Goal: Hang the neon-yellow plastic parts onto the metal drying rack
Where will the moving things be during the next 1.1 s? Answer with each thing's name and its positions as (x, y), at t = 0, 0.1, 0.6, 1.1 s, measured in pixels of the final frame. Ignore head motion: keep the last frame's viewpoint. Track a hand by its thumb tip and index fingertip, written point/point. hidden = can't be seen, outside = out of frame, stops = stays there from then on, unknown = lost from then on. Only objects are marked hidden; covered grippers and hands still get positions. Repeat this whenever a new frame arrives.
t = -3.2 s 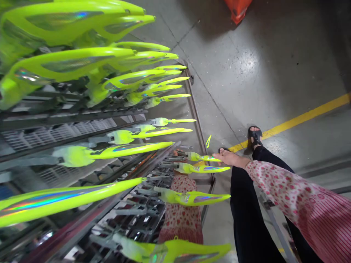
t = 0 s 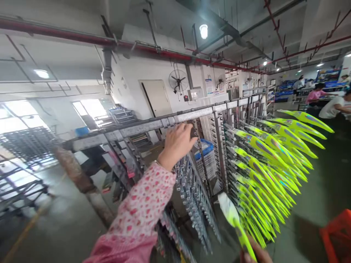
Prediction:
neon-yellow plastic part with white end: hidden hidden (242, 187) (239, 172)
gray metal hanger bar with clips: (196, 186) (196, 187) (208, 185) (217, 183)
left hand: (197, 141)/(192, 131) (190, 145)/(186, 139) unknown

